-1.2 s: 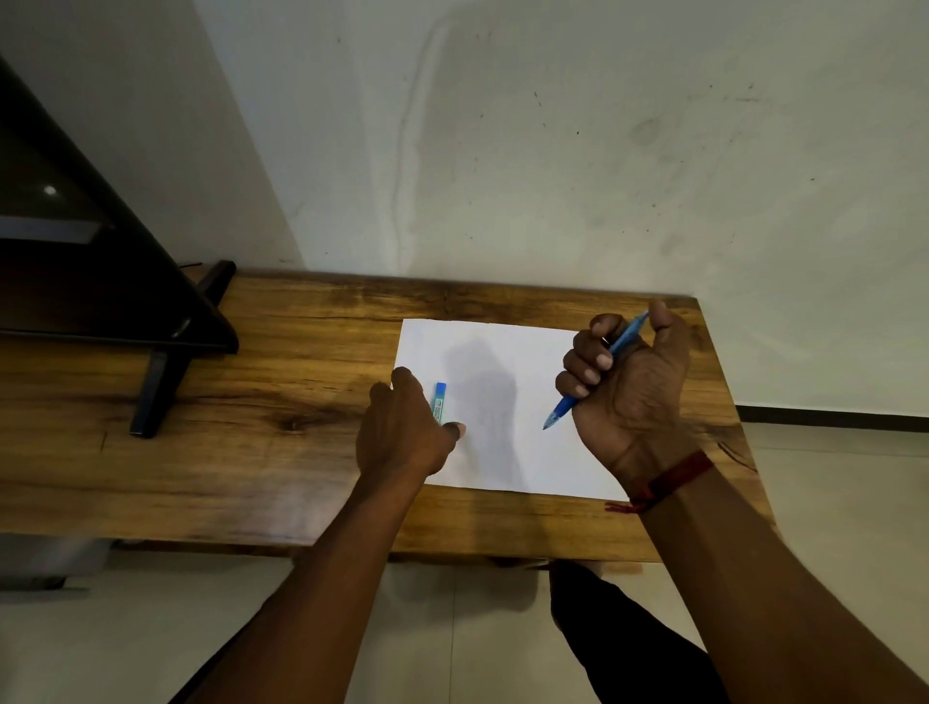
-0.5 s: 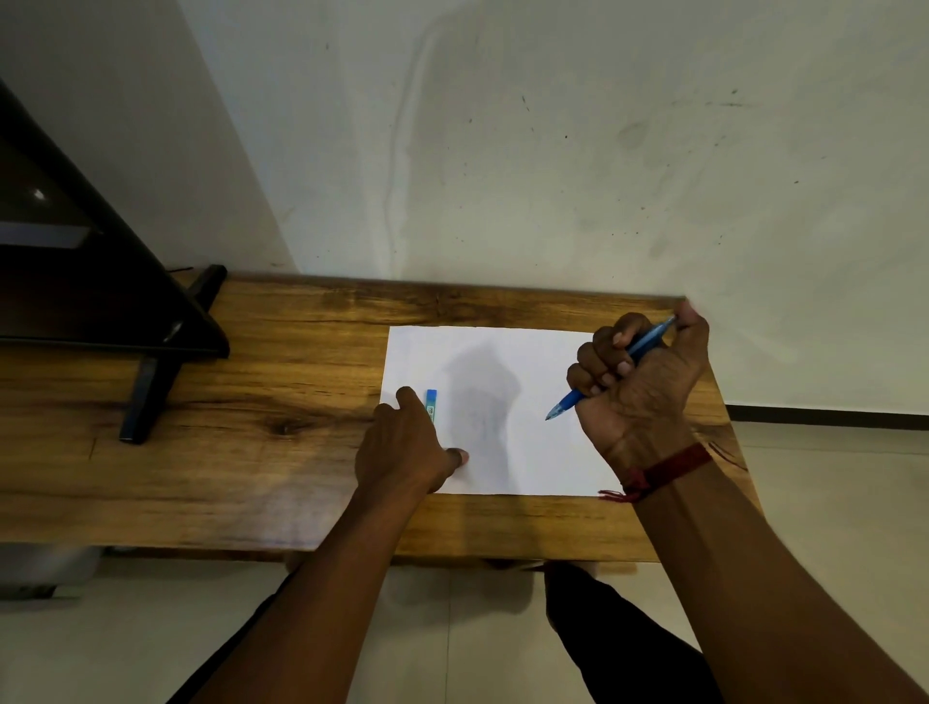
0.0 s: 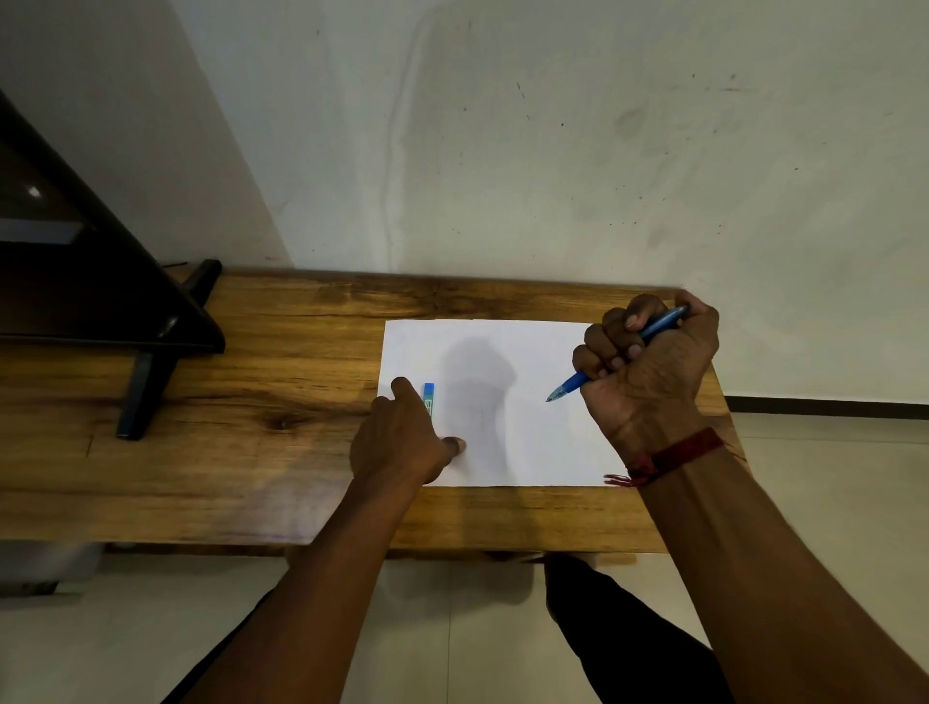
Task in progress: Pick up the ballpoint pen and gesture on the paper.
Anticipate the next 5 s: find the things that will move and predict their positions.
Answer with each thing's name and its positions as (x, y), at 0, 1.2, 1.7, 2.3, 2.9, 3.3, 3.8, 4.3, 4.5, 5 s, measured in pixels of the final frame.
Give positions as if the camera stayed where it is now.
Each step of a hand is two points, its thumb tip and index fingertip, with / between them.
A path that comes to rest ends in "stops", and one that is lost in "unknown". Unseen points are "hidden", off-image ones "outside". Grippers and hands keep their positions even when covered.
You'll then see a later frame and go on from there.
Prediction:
blue ballpoint pen: (617, 354) (627, 338) (630, 342) (637, 343) (630, 331) (634, 315) stops
left hand: (466, 438)/(407, 390) (469, 423)/(409, 379) (472, 421)/(413, 376) (477, 415)/(416, 372) (480, 411)/(422, 372) (486, 404)/(427, 365) (486, 400)/(434, 366) (473, 401)/(422, 369) stops
right hand: (673, 294)/(636, 329) (702, 272)/(641, 315) (702, 273)/(652, 317) (699, 284)/(658, 317) (692, 271)/(655, 303) (698, 253)/(659, 286) (701, 254)/(655, 287) (709, 251)/(657, 289) (696, 258)/(658, 289) (707, 262)/(661, 290)

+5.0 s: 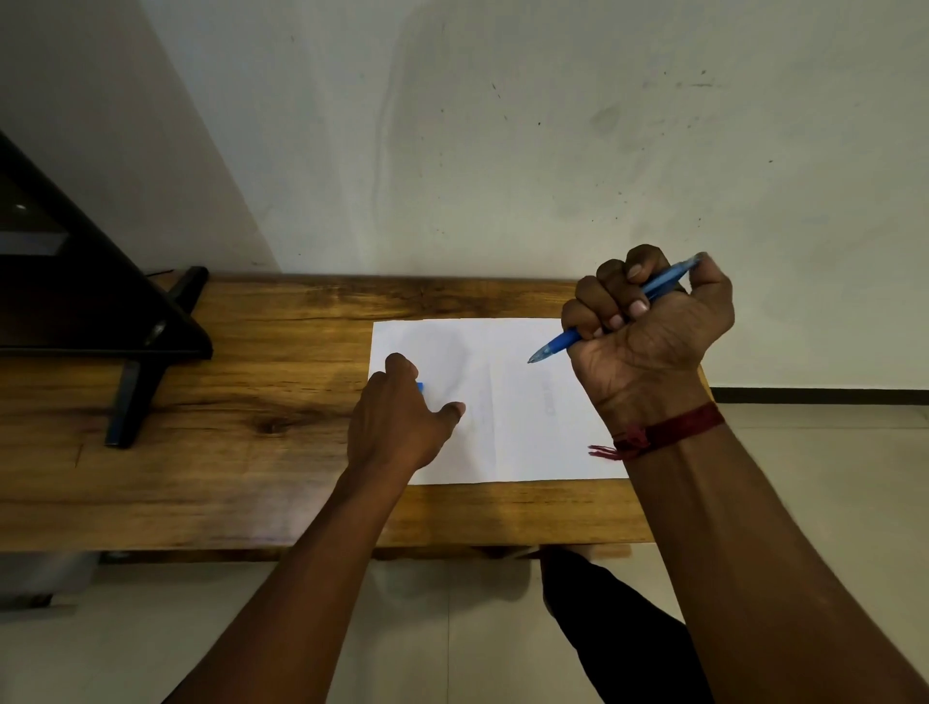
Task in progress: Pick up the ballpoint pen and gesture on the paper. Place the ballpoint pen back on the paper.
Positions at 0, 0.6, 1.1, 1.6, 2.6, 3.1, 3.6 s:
blue ballpoint pen: (614, 311) (611, 313) (607, 314) (608, 314) (540, 342) (517, 392) (518, 403)
left hand: (461, 400)/(412, 371) (458, 397)/(409, 371) (456, 397)/(407, 371) (458, 398)/(409, 371) (431, 396)/(407, 408) (432, 397)/(411, 408) (434, 393)/(425, 413)
right hand: (681, 254)/(636, 283) (667, 261)/(632, 286) (674, 255)/(627, 285) (678, 250)/(632, 284) (533, 308)/(531, 304) (489, 357)/(518, 349) (490, 367)/(518, 357)

